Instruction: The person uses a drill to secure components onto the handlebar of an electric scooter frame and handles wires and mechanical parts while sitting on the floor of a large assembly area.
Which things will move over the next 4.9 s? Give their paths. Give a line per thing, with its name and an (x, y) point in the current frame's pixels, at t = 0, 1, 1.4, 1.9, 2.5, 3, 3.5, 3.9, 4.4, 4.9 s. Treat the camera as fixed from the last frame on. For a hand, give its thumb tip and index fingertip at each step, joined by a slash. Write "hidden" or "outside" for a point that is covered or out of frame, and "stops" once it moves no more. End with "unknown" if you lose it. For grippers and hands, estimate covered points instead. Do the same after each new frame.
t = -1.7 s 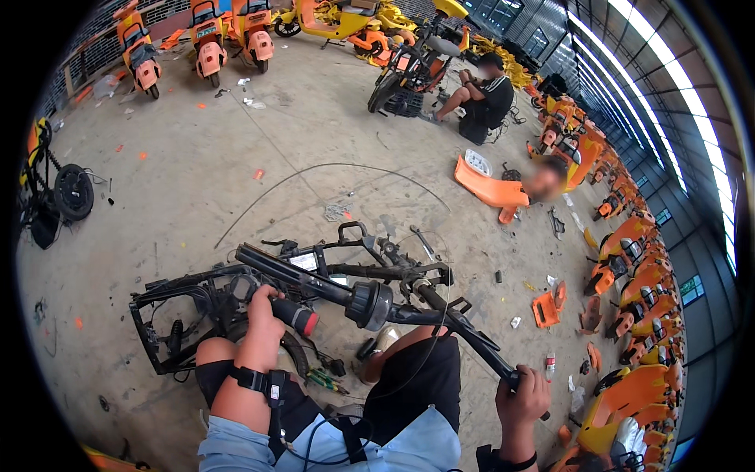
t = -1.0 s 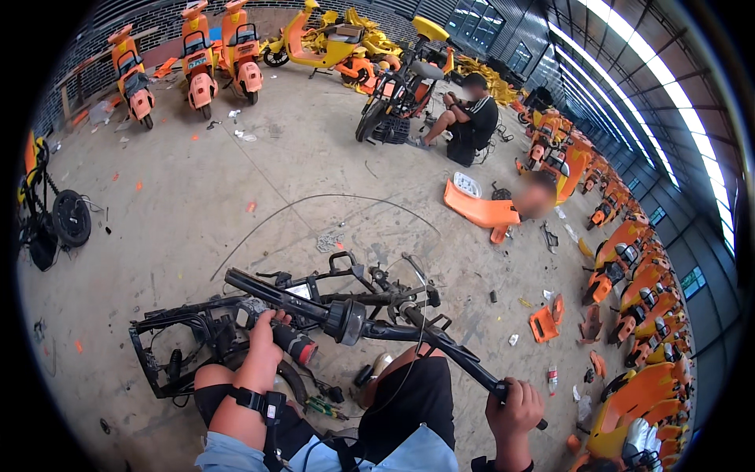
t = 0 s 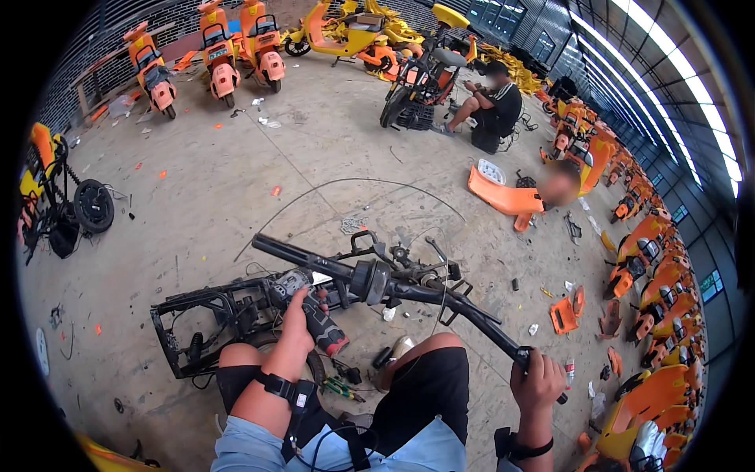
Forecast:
black scooter handlebar: (407, 290) (415, 298) (412, 319) stops
left hand: (306, 288)/(315, 291) (294, 289)/(307, 289) (298, 287)/(305, 288) (307, 294)/(309, 290) (296, 293)/(299, 293) (291, 292)/(300, 295) (292, 289)/(303, 295) (289, 289)/(305, 290) (296, 290)/(310, 292) (300, 296)/(307, 300)
right hand: (523, 358)/(533, 351) (522, 368)/(528, 362) (520, 379)/(524, 373) stops

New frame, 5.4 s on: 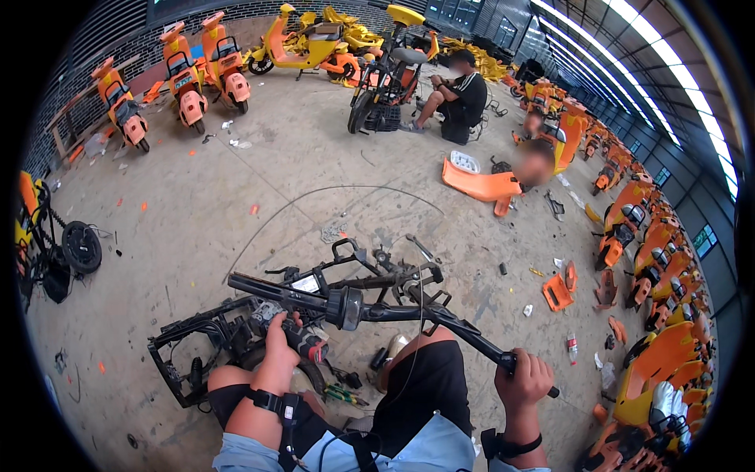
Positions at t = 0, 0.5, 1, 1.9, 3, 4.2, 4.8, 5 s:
black scooter handlebar: (387, 313) (387, 311) (385, 308) (386, 309) (386, 305) (386, 302) (385, 277) (386, 262)
left hand: (286, 313)/(294, 314) (284, 313)/(293, 314) (284, 313)/(292, 314) (285, 312)/(292, 313) (286, 312)/(293, 313) (286, 312)/(292, 312) (302, 309)/(298, 305) (299, 314)/(298, 311)
right hand: (513, 360)/(516, 354) (512, 361)/(515, 354) (513, 358)/(516, 351) (513, 354)/(517, 349) (513, 351)/(517, 346) (514, 350)/(517, 344) (504, 341)/(513, 328) (494, 344)/(504, 328)

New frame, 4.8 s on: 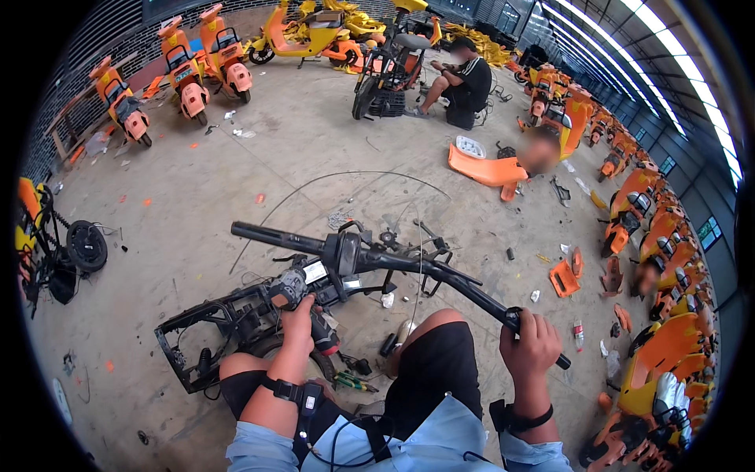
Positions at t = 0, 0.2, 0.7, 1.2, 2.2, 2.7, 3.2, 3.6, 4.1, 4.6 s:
black scooter handlebar: (395, 262) (396, 247) (397, 271) (401, 289) (406, 286) (399, 284) stops
left hand: (311, 296)/(307, 292) (308, 301)/(307, 298) (293, 297)/(294, 297) (302, 293)/(306, 290) (323, 297)/(325, 287) (313, 295)/(312, 289) (299, 298)/(302, 294) (312, 296)/(313, 292) stops
right hand: (514, 326)/(523, 313) (505, 329)/(514, 313) (516, 335)/(522, 327) (523, 338)/(527, 332) (522, 335)/(528, 328) (482, 373)/(483, 349) outside/(373, 454) outside/(296, 468) outside/(292, 444) outside/(295, 456)

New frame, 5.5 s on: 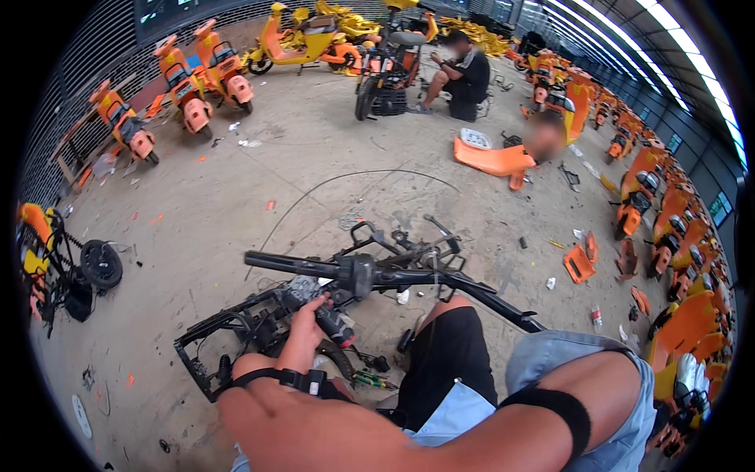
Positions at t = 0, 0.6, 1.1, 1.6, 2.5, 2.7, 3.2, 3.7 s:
red and black cordless drill: (321, 310) (317, 309) (318, 306) (339, 322) (334, 334) stops
thin brake cable: (435, 301) (435, 301) (435, 301) (442, 320) (430, 316) (427, 321) (509, 335) (596, 334)
left hand: (322, 297)/(324, 294) (319, 295)/(320, 289) (320, 291)/(322, 284) (342, 306)/(342, 297) (331, 320)/(334, 319) stops
right hand: (297, 468)/(278, 436) (278, 401)/(274, 368) (406, 399)/(396, 383) (434, 352)/(434, 365) (453, 346)/(445, 339) (420, 375)/(414, 347) (475, 369)/(466, 359) (521, 366)/(519, 364)

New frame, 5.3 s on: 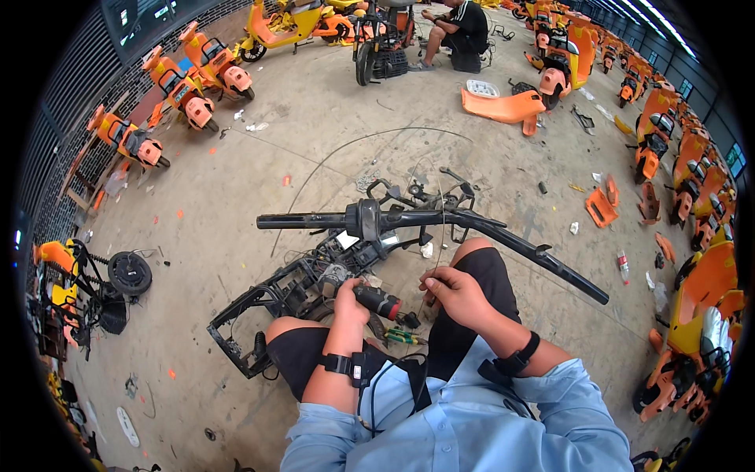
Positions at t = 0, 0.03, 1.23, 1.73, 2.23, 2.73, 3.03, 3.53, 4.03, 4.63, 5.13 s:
thin brake cable: (441, 248) (441, 247) (445, 255) (456, 244) (456, 233) (448, 247) (444, 242) (445, 238) (442, 249) (436, 240) (429, 242)
right hand: (428, 283)/(422, 281) (428, 282)/(421, 281) (425, 300)/(424, 296) (423, 269)/(422, 260) (428, 254)/(427, 245) (415, 303)/(414, 299) (424, 301)/(425, 298) (451, 270)/(447, 256) (437, 295)/(439, 294) (424, 285)/(425, 282) (425, 298)/(426, 295)

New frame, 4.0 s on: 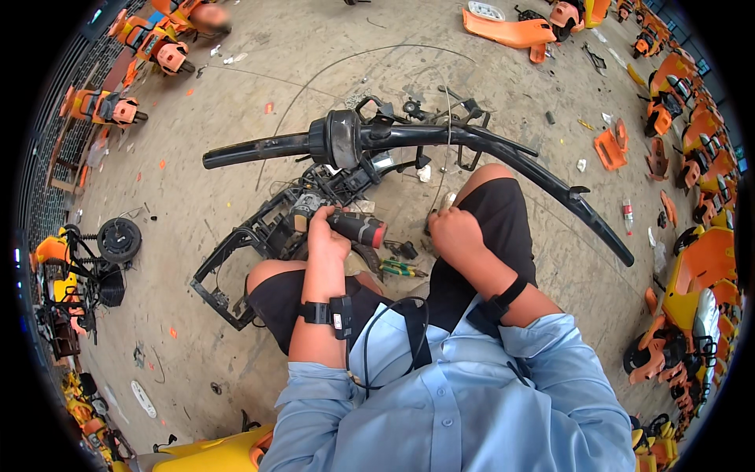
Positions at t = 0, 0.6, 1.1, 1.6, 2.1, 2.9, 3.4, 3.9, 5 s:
thin brake cable: (444, 175) (437, 164) (428, 166) (420, 178) (423, 174) (451, 173) stops
right hand: (438, 228)/(440, 226) (423, 216)/(424, 212) (424, 230)/(425, 227) (419, 241)/(420, 239) (419, 239)/(419, 236) (566, 278)/(562, 224) (556, 173)/(566, 176) (560, 163)/(567, 180) (562, 167)/(566, 166)

